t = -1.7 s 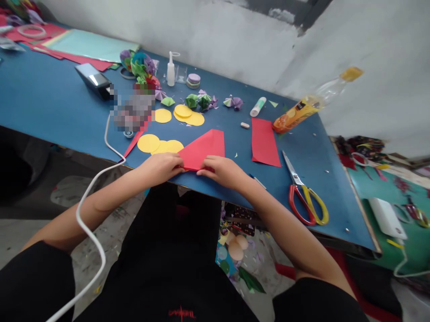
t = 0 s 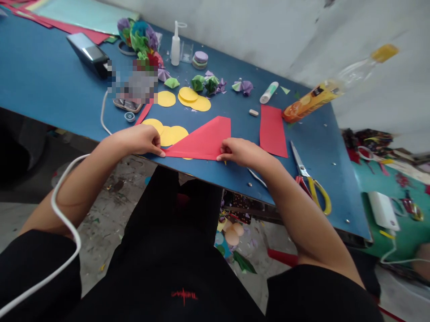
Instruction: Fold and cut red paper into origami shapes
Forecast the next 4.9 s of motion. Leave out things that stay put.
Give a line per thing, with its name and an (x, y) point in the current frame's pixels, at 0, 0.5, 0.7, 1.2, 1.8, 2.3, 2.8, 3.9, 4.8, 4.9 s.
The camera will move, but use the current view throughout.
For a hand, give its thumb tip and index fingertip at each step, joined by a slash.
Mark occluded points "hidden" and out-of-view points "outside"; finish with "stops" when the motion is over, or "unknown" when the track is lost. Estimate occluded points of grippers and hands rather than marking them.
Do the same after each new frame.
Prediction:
folded red paper triangle: (206, 142) (206, 143) (207, 142) (207, 146) (212, 145) (212, 135) (205, 143) (226, 144) (226, 156) (225, 157)
left hand: (163, 155)/(154, 152) (161, 155)/(157, 148) (163, 154)/(163, 146) (178, 173)/(183, 166) (185, 163)/(186, 159) (188, 151)/(189, 150) (163, 151)/(162, 149) (184, 118)/(185, 120) (194, 131)/(197, 133) (193, 132)/(197, 133)
right hand: (217, 158)/(224, 156) (227, 160)/(230, 155) (223, 160)/(225, 155) (220, 177)/(208, 170) (222, 178)/(217, 171) (193, 154)/(197, 153) (217, 159)/(219, 155) (229, 124)/(226, 125) (219, 132)/(212, 130) (222, 133)/(213, 130)

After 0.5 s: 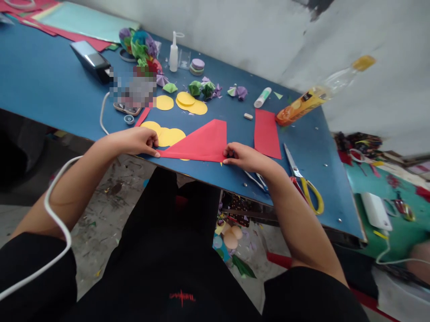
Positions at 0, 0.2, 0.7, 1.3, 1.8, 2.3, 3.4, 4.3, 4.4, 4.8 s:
folded red paper triangle: (202, 144) (203, 144) (203, 147) (208, 146) (208, 137) (201, 144) (221, 145) (221, 157) stops
left hand: (159, 156)/(155, 149) (161, 154)/(161, 147) (175, 173)/(180, 167) (182, 163)/(183, 160) (185, 152)/(186, 151) (161, 152)/(160, 150) (181, 121)/(182, 122) (191, 133)/(194, 135) (190, 134)/(194, 135) (191, 129)/(202, 128)
right hand: (223, 161)/(226, 157) (219, 161)/(221, 156) (215, 177)/(205, 170) (218, 178)/(213, 172) (190, 155)/(194, 155) (214, 160)/(215, 156) (224, 126)/(221, 127) (215, 134)/(208, 132) (218, 135)/(209, 132) (218, 130)/(207, 127)

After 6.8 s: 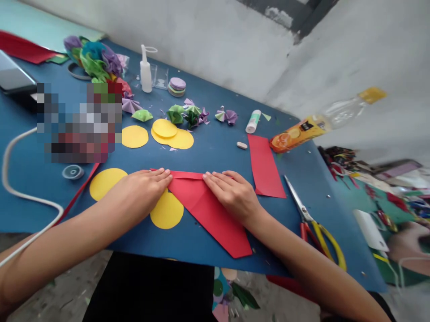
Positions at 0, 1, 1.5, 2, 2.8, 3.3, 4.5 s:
folded red paper triangle: (212, 207) (216, 205) (217, 211) (218, 213) (215, 207) (212, 206) (225, 210)
left hand: (157, 187)/(173, 177) (192, 181)/(200, 179) (192, 187)/(202, 179) (193, 190)/(202, 180) (163, 190)/(162, 177) (168, 181)/(160, 168) (182, 179)/(182, 163)
right hand: (216, 181)/(203, 177) (233, 180)/(224, 176) (221, 189)/(206, 179) (220, 189)/(205, 181) (229, 187)/(222, 181) (224, 183)/(220, 175) (221, 175)/(219, 166)

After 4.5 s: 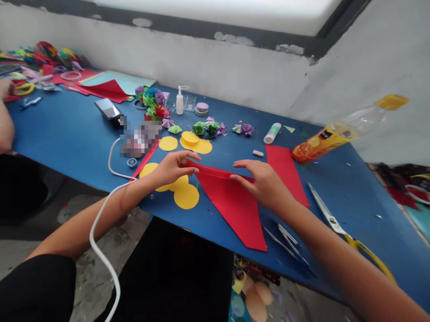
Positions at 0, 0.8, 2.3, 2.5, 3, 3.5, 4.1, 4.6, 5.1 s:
folded red paper triangle: (233, 200) (236, 211) (243, 215) (242, 215) (236, 192) (239, 167) (232, 145) (222, 162) (227, 241)
left hand: (200, 171)/(200, 161) (202, 171)/(203, 170) (201, 165)/(202, 168) (205, 177)/(205, 176) (200, 166)/(201, 169) (189, 167)/(199, 167) (187, 160)/(198, 160) (193, 176)/(201, 175) (174, 256)/(182, 253)
right hand: (231, 173)/(231, 167) (210, 173)/(206, 175) (216, 173)/(211, 179) (213, 175)/(209, 181) (225, 169)/(223, 171) (264, 150)/(254, 154) (265, 149)/(262, 152) (288, 150)/(286, 151) (212, 315)/(201, 263)

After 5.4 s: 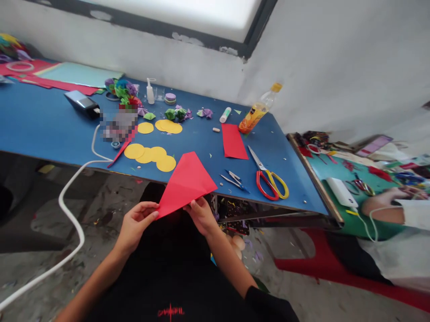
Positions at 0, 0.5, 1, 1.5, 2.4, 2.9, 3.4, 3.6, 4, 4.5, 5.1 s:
folded red paper triangle: (187, 183) (188, 190) (178, 184) (179, 176) (187, 168) (188, 168) (191, 167) (191, 168) (192, 167) stops
left hand: (159, 211)/(157, 204) (171, 220)/(170, 220) (170, 219)/(165, 224) (167, 179)/(166, 174) (200, 141)/(199, 147) (201, 147)/(200, 153) stops
right hand: (190, 200)/(188, 193) (199, 217)/(187, 193) (197, 196)/(200, 185) (196, 167)/(194, 164) (200, 141)/(201, 147) (202, 147)/(204, 154) (204, 148)/(202, 153) (204, 148)/(202, 153) (204, 147)/(202, 153) (204, 144)/(204, 150) (205, 143)/(205, 149)

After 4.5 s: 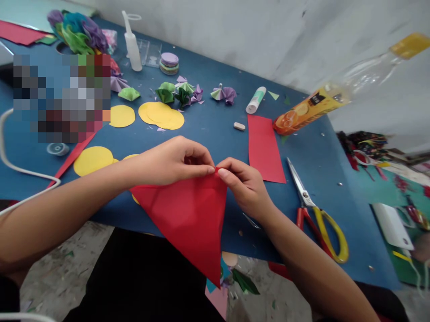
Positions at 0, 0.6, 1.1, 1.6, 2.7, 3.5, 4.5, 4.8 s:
folded red paper triangle: (191, 213) (194, 215) (196, 206) (196, 204) (194, 202) (193, 202) (188, 186) (201, 196)
left hand: (213, 169)/(211, 174) (215, 173)/(212, 178) (207, 160)/(207, 153) (208, 189)/(207, 163) (207, 189)/(207, 163) (208, 188)/(207, 162) (199, 166)/(212, 145) (208, 171)/(213, 165)
right hand: (217, 168)/(215, 178) (219, 165)/(218, 175) (212, 157)/(217, 170) (211, 160)/(214, 166) (212, 164)/(219, 177) (213, 177)/(225, 189) (208, 188)/(215, 177) (219, 181)/(222, 169)

